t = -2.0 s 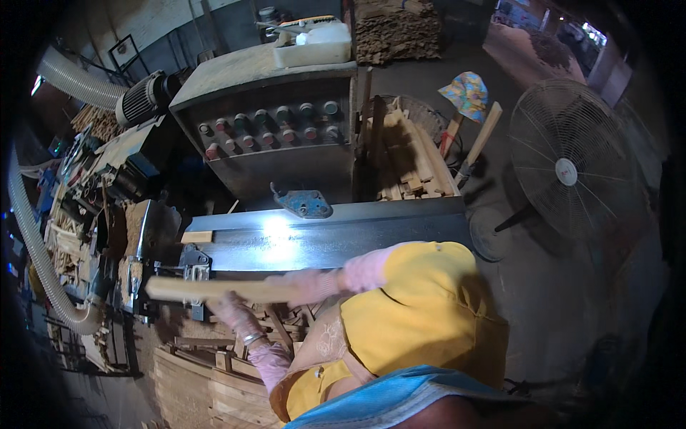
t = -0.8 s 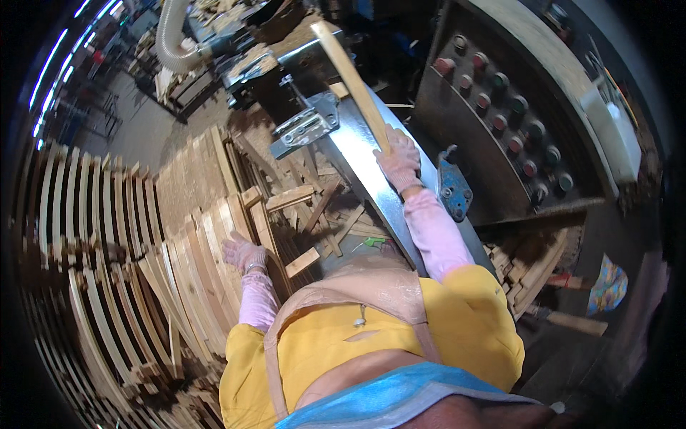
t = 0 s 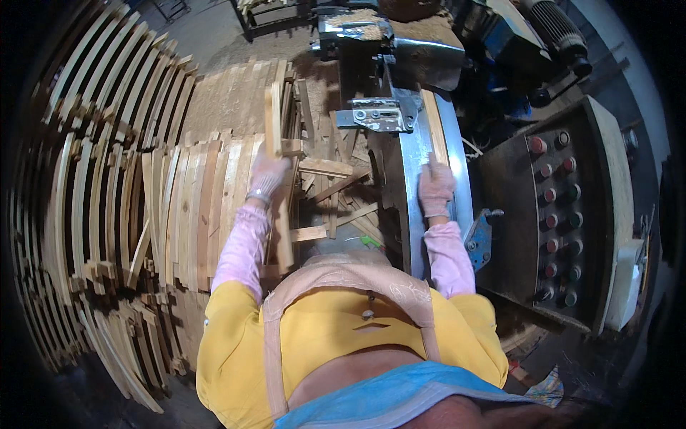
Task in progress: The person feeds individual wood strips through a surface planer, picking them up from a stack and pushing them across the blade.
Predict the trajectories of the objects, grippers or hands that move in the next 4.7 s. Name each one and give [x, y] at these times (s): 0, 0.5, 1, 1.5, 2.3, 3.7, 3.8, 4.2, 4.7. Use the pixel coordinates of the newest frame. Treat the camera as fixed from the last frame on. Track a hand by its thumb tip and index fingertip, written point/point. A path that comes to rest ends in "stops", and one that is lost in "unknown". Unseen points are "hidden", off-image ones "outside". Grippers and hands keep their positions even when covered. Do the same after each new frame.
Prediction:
wood strip: [434, 129] [427, 101] hidden hidden hidden hidden hidden hidden hidden
wood strip: [279, 166] [424, 200] [421, 120] [427, 102] hidden hidden hidden hidden hidden
wood strip: [271, 161] [432, 202] [429, 89] [442, 206] [430, 111] hidden hidden hidden hidden
wood strip: hidden [252, 195] [252, 195] [252, 195] [401, 163] hidden hidden hidden hidden
wood strip: hidden [237, 202] [237, 202] [237, 202] [408, 163] [434, 140] [430, 130] [431, 115] hidden
wood strip: hidden hidden hidden [231, 208] [231, 208] [242, 181] [243, 169] [337, 136] [432, 159]
wood strip: hidden hidden hidden [221, 210] [221, 210] [229, 184] [235, 170] [357, 122] [458, 138]
left hand: [286, 160]/[274, 151] [388, 175]/[385, 160] [329, 183]/[317, 168] [259, 212]/[249, 193] [392, 172]/[384, 153] [250, 211]/[233, 191] [259, 189]/[242, 173] [368, 140]/[361, 129] [325, 199]/[321, 190]
right hand: [417, 171]/[424, 157] [424, 274]/[440, 255] [439, 154]/[457, 143] [438, 271]/[450, 259] [395, 243]/[420, 214] [432, 191]/[437, 180] [431, 175]/[435, 166] [374, 216]/[393, 181] [437, 211]/[459, 199]

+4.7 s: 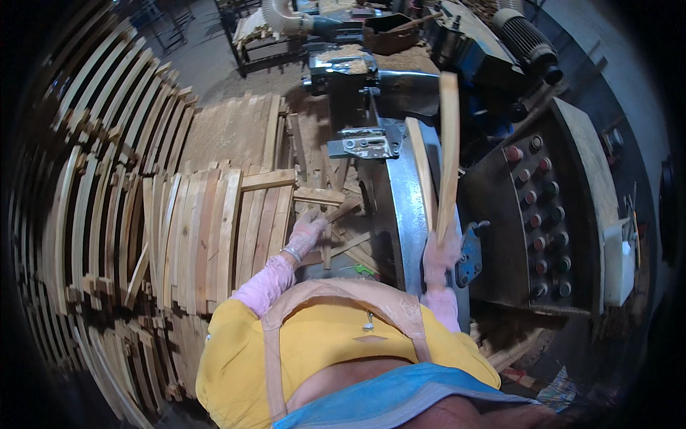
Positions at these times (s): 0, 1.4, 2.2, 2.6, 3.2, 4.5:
wood strip: [448, 159] [422, 147] hidden hidden hidden hidden
wood strip: [228, 231] [321, 141] [428, 154] [420, 132] hidden hidden
wood strip: [215, 234] [321, 139] [426, 126] [428, 223] [424, 156] hidden
wood strip: [205, 236] [205, 236] [205, 236] [205, 236] [266, 160] [420, 128]
wood strip: hidden [210, 225] [210, 225] [210, 225] [261, 153] [429, 204]
left hand: [324, 222]/[320, 214] [348, 157]/[340, 147] [313, 203]/[303, 191] [227, 247]/[213, 227] [292, 172]/[282, 166] [225, 238]/[210, 222]
right hand: [431, 232]/[452, 219] [362, 226]/[376, 194] [433, 194]/[446, 181] [435, 293]/[449, 280] [404, 187]/[414, 173] [430, 269]/[446, 255]

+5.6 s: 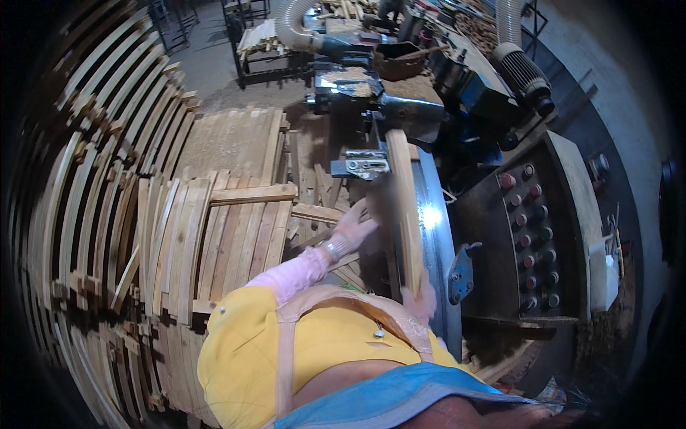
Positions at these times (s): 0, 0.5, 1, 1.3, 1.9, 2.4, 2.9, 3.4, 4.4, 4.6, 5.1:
wood strip: [401, 212] [416, 178] [410, 153] hidden hidden hidden hidden hidden hidden hidden hidden
wood strip: [409, 212] [430, 152] [423, 245] [415, 188] [408, 159] hidden hidden hidden hidden hidden hidden
wood strip: [197, 241] [197, 241] [197, 241] [210, 212] [388, 209] [420, 186] [415, 159] hidden hidden hidden hidden
wood strip: [185, 241] [185, 241] [185, 241] [204, 211] [395, 207] [441, 158] [434, 232] [417, 185] hidden hidden hidden
pale wood strip: hidden hidden hidden [157, 232] [157, 232] [157, 232] [157, 232] [148, 222] [202, 230] [323, 185] [416, 173]
wood strip: hidden hidden hidden hidden hidden hidden hidden hidden [128, 262] [128, 262] [222, 208]
left hand: [371, 219]/[363, 199] [293, 222]/[281, 210] [193, 252]/[180, 232] [213, 235]/[197, 215] [371, 197]/[366, 183] [272, 225]/[263, 221] [155, 228]/[139, 230] [152, 235]/[153, 233] [254, 232]/[254, 221] [241, 227]/[223, 202] [243, 244]/[224, 230]
right hand: [401, 292]/[423, 271] [423, 213]/[439, 203] [423, 311]/[436, 300] [422, 241]/[428, 233] [393, 289]/[416, 267] [426, 230]/[445, 218] [431, 304]/[447, 291] [426, 222]/[438, 213] [291, 251]/[282, 220] [352, 245]/[362, 219] [419, 203]/[423, 197]

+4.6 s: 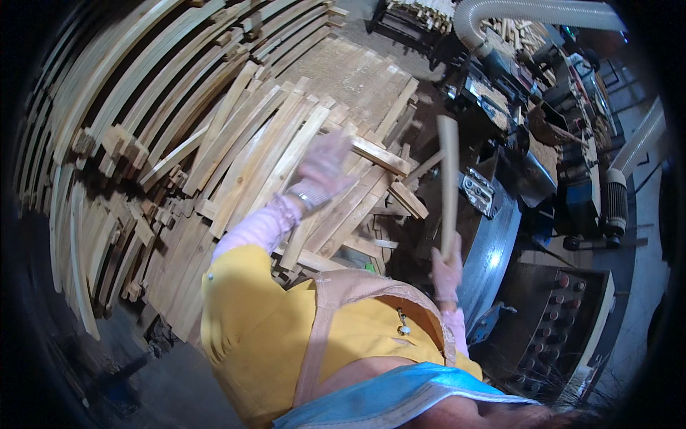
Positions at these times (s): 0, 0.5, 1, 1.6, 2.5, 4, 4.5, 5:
pale wood strip: [448, 191] [506, 225] [517, 214] hidden hidden hidden hidden hidden
wood strip: [313, 209] [391, 170] [506, 230] [527, 220] hidden hidden hidden hidden
wood strip: [287, 166] [287, 166] [287, 166] [302, 149] [494, 236] hidden hidden hidden
wood strip: hidden [308, 171] [308, 171] [324, 156] [435, 189] [515, 200] hidden hidden
wood strip: hidden [294, 164] [294, 164] [315, 146] [432, 198] [468, 186] [510, 222] [517, 212]
wood strip: hidden hidden hidden [284, 166] [284, 166] [284, 166] [301, 138] [483, 212]
wood strip: hidden hidden hidden [271, 163] [271, 163] [271, 163] [303, 130] [444, 189]
left hand: [354, 179]/[352, 144] [336, 191]/[323, 166] [381, 182]/[367, 152] [300, 173]/[282, 146] [426, 179]/[421, 175] [388, 163]/[369, 140] [272, 179]/[252, 154] [423, 202]/[428, 194]
right hand: [434, 254]/[454, 237] [490, 247]/[495, 245] [461, 254]/[462, 244] [495, 223]/[494, 221] [477, 277]/[483, 274] [443, 252]/[465, 236] [491, 249]/[496, 246] [454, 234]/[452, 226]

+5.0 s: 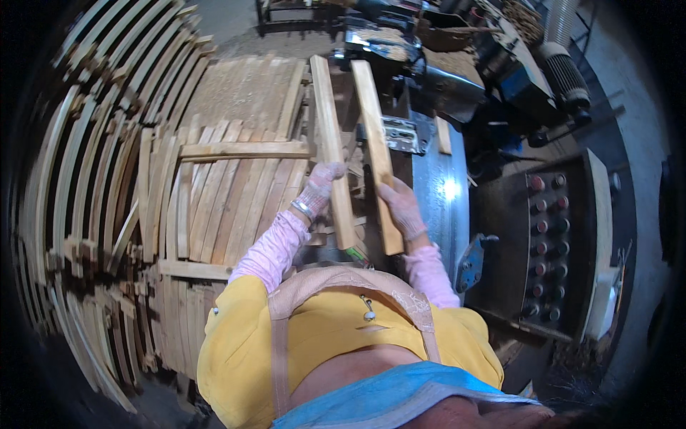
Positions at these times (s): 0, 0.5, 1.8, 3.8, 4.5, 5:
wood strip: [377, 156] [443, 146] hidden hidden hidden hidden
wood strip: [332, 152] [298, 167] [440, 148] hidden hidden hidden
wooden spacer slat: [204, 270] [204, 270] [238, 183] [445, 156] hidden hidden
wooden spacer slat: [247, 150] [247, 150] [247, 150] [298, 58] [444, 227] [440, 163]
wood strip: hidden hidden hidden hidden [457, 229] [447, 136]
left hand: [337, 172]/[342, 162] [312, 183]/[311, 185] [223, 230]/[209, 212] [272, 112]/[266, 104] [386, 243]/[381, 234] [327, 211]/[318, 188]
right hand: [381, 190]/[380, 182] [443, 183]/[448, 179] [345, 196]/[343, 179] [435, 191]/[452, 181] [418, 303]/[440, 293] [440, 204]/[452, 197]

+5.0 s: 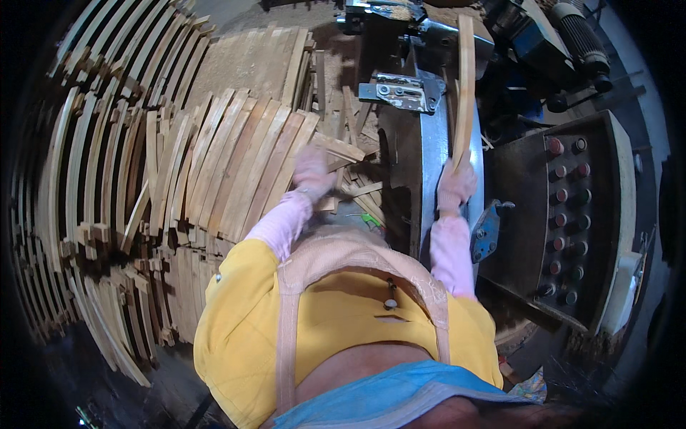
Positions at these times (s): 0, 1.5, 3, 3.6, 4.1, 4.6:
wood strip: [292, 166] [456, 182] hidden hidden hidden hidden
wood strip: [274, 169] [468, 191] [464, 109] hidden hidden hidden
wood strip: [257, 169] [257, 169] [350, 96] [464, 152] [452, 86] hidden
wood strip: [245, 166] [245, 166] [360, 87] [496, 150] [464, 130] [466, 132]
wood strip: hidden [269, 143] [269, 143] [269, 143] [269, 143] [253, 134]
left hand: [339, 174]/[329, 150] [364, 177]/[361, 166] [359, 102]/[346, 86] [379, 176]/[372, 165] [291, 172]/[273, 145] [270, 171]/[258, 152]
right hand: [459, 168]/[471, 161] [442, 260]/[471, 251] [397, 162]/[413, 137] [456, 226]/[471, 222] [451, 218]/[469, 209] [456, 205]/[462, 198]

